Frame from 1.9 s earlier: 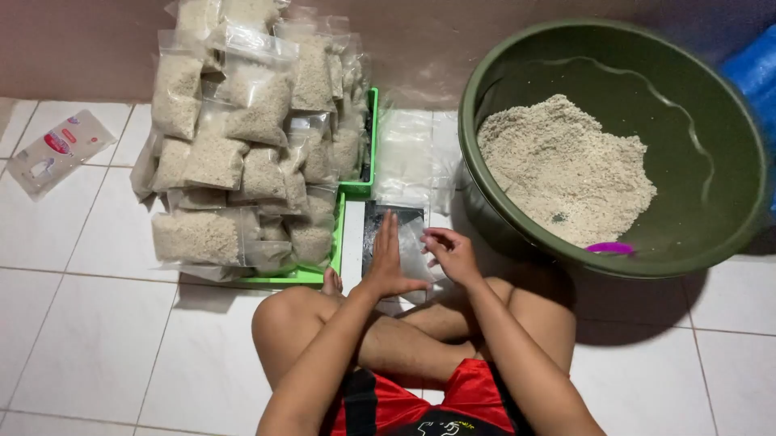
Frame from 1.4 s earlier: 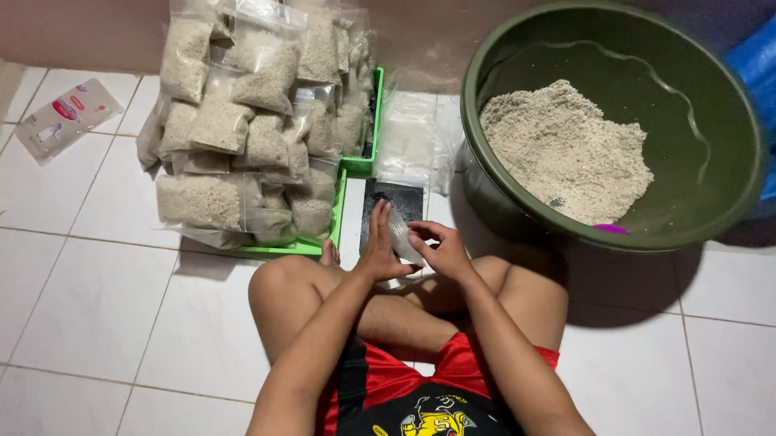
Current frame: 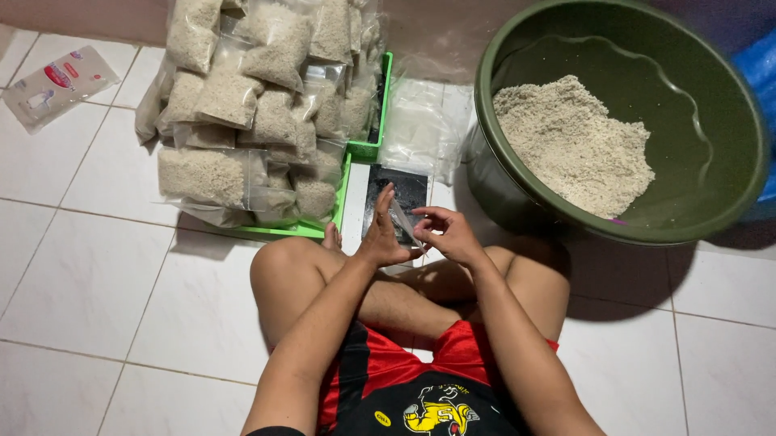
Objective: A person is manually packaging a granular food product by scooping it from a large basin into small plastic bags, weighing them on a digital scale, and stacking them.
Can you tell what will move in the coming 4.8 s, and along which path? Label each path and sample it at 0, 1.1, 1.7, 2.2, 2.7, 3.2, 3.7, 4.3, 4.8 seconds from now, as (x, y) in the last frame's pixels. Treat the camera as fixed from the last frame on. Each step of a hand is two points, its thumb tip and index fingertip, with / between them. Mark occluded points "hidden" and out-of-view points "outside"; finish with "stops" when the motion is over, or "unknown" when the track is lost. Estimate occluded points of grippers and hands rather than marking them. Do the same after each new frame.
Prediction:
small clear zip bag: (405, 224) (406, 226) (399, 226) (398, 224) (398, 212) (394, 214) (395, 217) (402, 215) (405, 140)
left hand: (424, 249)/(394, 191) (417, 251)/(396, 192) (411, 252)/(395, 192) (417, 248)/(393, 190) (412, 228)/(398, 199) (405, 228)/(392, 195) (409, 234)/(395, 195) (409, 237)/(394, 195) (424, 157)/(389, 111)
right hand: (413, 234)/(416, 211) (423, 225)/(416, 211) (412, 224)/(407, 214) (404, 224)/(404, 220) (418, 205)/(420, 203) (401, 214)/(406, 207) (410, 220)/(413, 224) (423, 225)/(414, 214) (606, 168)/(606, 147)

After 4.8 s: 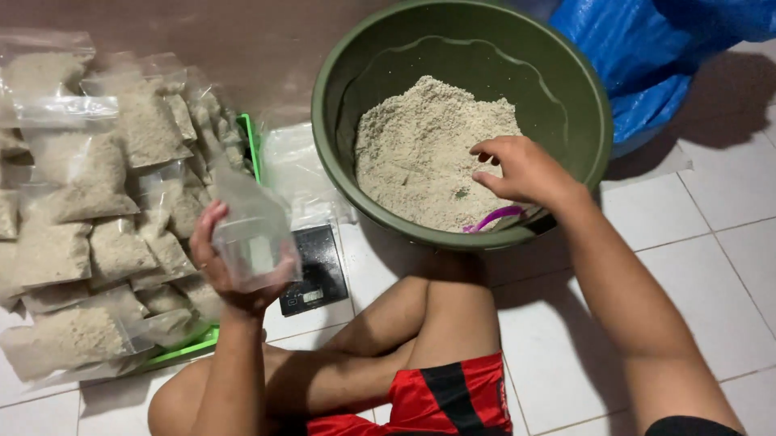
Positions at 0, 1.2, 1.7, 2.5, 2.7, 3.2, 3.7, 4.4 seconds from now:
small clear zip bag: (252, 230) (411, 103) (414, 100) (418, 101) (422, 104) (428, 128) (430, 147) (427, 127)
purple plastic scoop: (490, 219) (468, 220) (459, 208) (431, 215) (431, 216) (470, 168) (471, 124) (470, 82)
left hand: (286, 234)/(215, 213) (404, 128)/(404, 70) (404, 131)/(406, 69) (413, 137)/(408, 70) (414, 143)/(409, 75) (419, 163)/(421, 98) (427, 179)/(429, 112) (417, 158)/(417, 105)
right hand: (481, 177)/(475, 154) (484, 188)/(489, 190) (475, 193)/(482, 198) (437, 211)/(456, 213) (437, 206)/(453, 209) (499, 156)/(504, 169) (508, 116)/(513, 134) (518, 79)/(523, 85)

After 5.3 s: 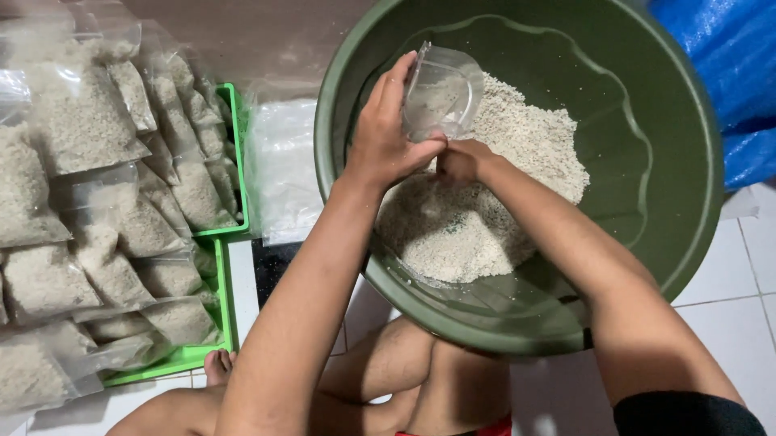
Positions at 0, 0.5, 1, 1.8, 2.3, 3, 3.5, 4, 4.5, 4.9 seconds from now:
small clear zip bag: (441, 97) (452, 117) (467, 152) (460, 156) (463, 127) (462, 127) (463, 147) (464, 157) (469, 162) (478, 145)
purple plastic scoop: (477, 198) (451, 218) (571, 170) (491, 173) (510, 167) (435, 226) (505, 210) (539, 154) (504, 171) (527, 138)
left hand: (439, 139)/(415, 58) (441, 160)/(433, 81) (451, 195)/(457, 122) (453, 192)/(455, 133) (448, 166)/(449, 97) (446, 166)/(444, 98) (447, 186)/(448, 126) (454, 187)/(462, 146) (460, 188)/(466, 146) (459, 184)/(459, 143)
right hand: (441, 180)/(450, 184) (478, 197)/(490, 206) (636, 166)/(621, 172) (528, 151)/(540, 159) (551, 153)/(563, 158) (462, 218)/(470, 224) (556, 194)/(560, 205) (595, 140)/(597, 141) (546, 153)/(571, 137) (604, 129)/(611, 136)

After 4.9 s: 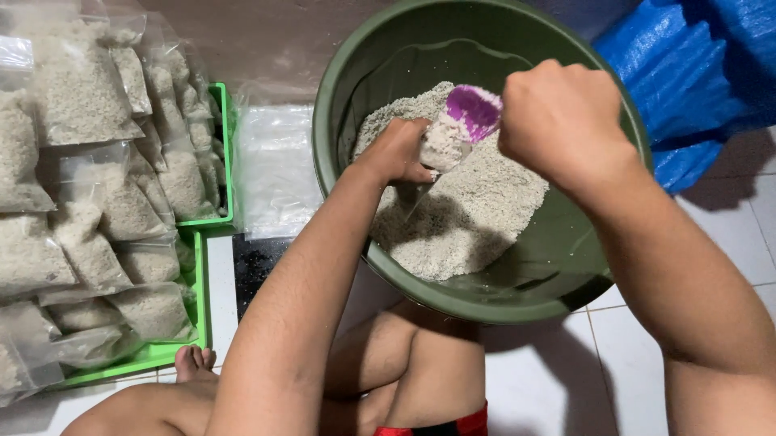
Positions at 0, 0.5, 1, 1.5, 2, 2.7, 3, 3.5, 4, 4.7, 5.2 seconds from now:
small clear zip bag: (441, 148) (440, 143) (441, 141) (438, 145) (447, 172) (420, 187) (417, 195) (415, 194) (416, 189) (411, 103) (252, 304)
purple plastic scoop: (475, 111) (492, 236) (452, 261) (484, 263) stops
left hand: (426, 182)/(425, 146) (435, 178)/(426, 134) (436, 176)/(426, 127) (435, 181)/(422, 131) (429, 138)/(432, 131) (406, 174)/(406, 173) (407, 178)/(418, 170) (402, 187)/(418, 175) (399, 180)/(393, 166) (358, 83)/(364, 74) (206, 281)/(202, 285)
right hand: (539, 122)/(545, 128) (506, 228)/(509, 222) (461, 250)/(468, 243) (448, 166)/(450, 162) (469, 169)/(461, 162) (450, 191)/(457, 192) (443, 191)/(449, 191) (440, 192)/(446, 193) (446, 189)/(450, 188) (493, 102)/(471, 89) (300, 261)/(287, 267)

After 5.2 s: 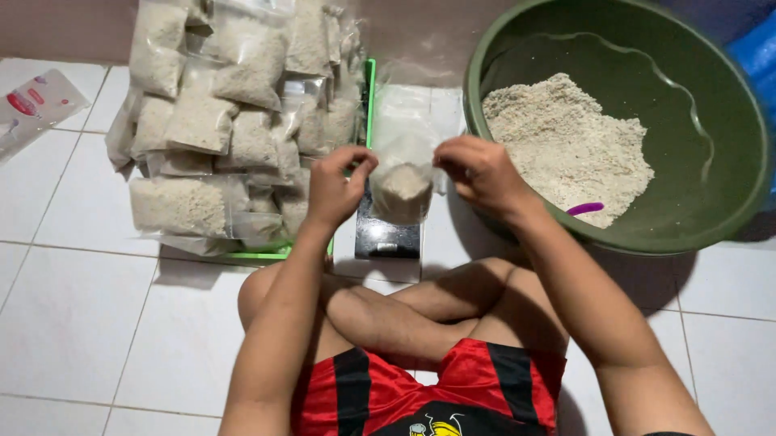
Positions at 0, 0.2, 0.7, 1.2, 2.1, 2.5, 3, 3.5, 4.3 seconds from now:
small clear zip bag: (403, 184) (389, 210) (385, 211) (385, 214) (384, 218) (383, 220) stops
left hand: (377, 161)/(376, 161) (366, 206)/(368, 202) (368, 214)/(363, 200) (362, 213)/(361, 187) (365, 215)/(364, 189) (369, 215)/(365, 190) (376, 219)/(367, 188) stops
right hand: (443, 159)/(435, 159) (422, 199)/(417, 202) (411, 218)/(410, 214) (414, 212)/(413, 211) (412, 213)/(410, 199) (402, 219)/(398, 194) (398, 220)/(389, 195) (399, 224)/(390, 203) (397, 223)/(381, 196)

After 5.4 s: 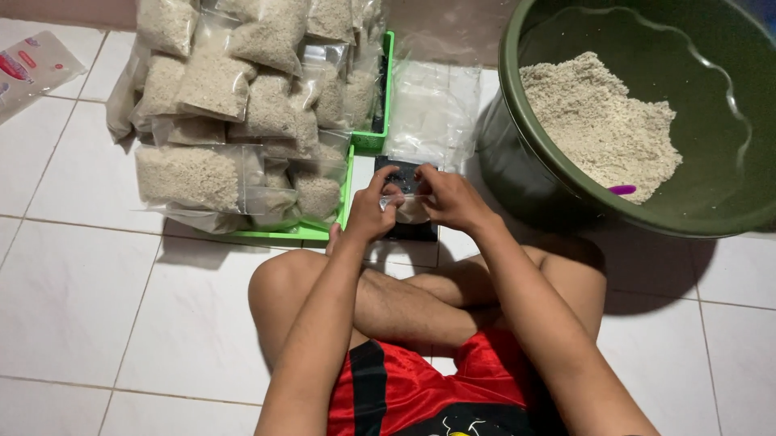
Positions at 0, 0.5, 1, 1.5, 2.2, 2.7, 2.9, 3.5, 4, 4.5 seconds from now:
left hand: (399, 203)/(397, 170) (395, 206)/(402, 174) (397, 203)/(395, 170) (407, 208)/(399, 172) (406, 210)/(403, 171) (403, 218)/(408, 176) (404, 216)/(409, 175) (404, 208)/(398, 168) (406, 215)/(376, 173) (424, 228)/(382, 194)
right hand: (424, 205)/(419, 181) (420, 205)/(418, 183) (430, 207)/(430, 183) (435, 210)/(433, 180) (431, 213)/(429, 189) (421, 211)/(421, 191) (424, 208)/(426, 189) (437, 207)/(445, 190) (444, 207)/(446, 189) (429, 215)/(430, 206)

